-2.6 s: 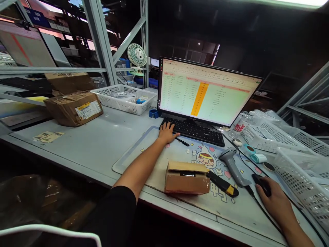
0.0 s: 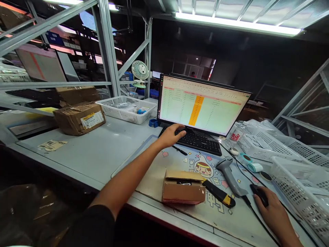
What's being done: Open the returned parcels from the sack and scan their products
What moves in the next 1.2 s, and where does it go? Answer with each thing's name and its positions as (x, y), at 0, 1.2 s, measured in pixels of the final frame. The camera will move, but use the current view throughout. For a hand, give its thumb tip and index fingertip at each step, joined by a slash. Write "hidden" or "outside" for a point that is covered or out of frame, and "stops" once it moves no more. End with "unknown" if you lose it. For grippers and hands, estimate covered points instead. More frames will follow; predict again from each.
small brown cardboard box: (184, 188) (170, 181)
black computer mouse: (259, 194) (265, 198)
left hand: (183, 135)/(183, 130) (162, 192)/(164, 172)
right hand: (255, 194)/(257, 187) (212, 158)/(210, 153)

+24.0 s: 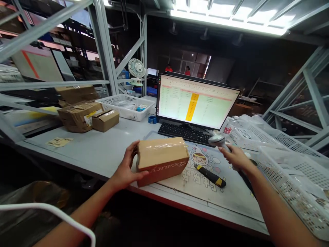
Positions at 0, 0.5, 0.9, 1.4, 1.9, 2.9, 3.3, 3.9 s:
grey barcode scanner: (219, 141) (221, 161) (221, 161) stops
black and yellow utility knife: (210, 176) (210, 176) (210, 176) (210, 176) (203, 170) (202, 159) (204, 164) (200, 159)
left hand: (149, 170)/(137, 141) (148, 165)/(142, 149) (147, 166)/(144, 150) (148, 166)/(143, 150) (149, 167)/(148, 151) (151, 168)/(150, 155) (152, 168)/(151, 153) (151, 166)/(149, 151)
right hand: (218, 148)/(222, 152) (215, 149)/(219, 149) (202, 145)/(203, 143) (202, 145)/(203, 142) (199, 169)/(201, 164) (190, 144)/(195, 153) (191, 150)/(198, 161) (189, 145)/(192, 153)

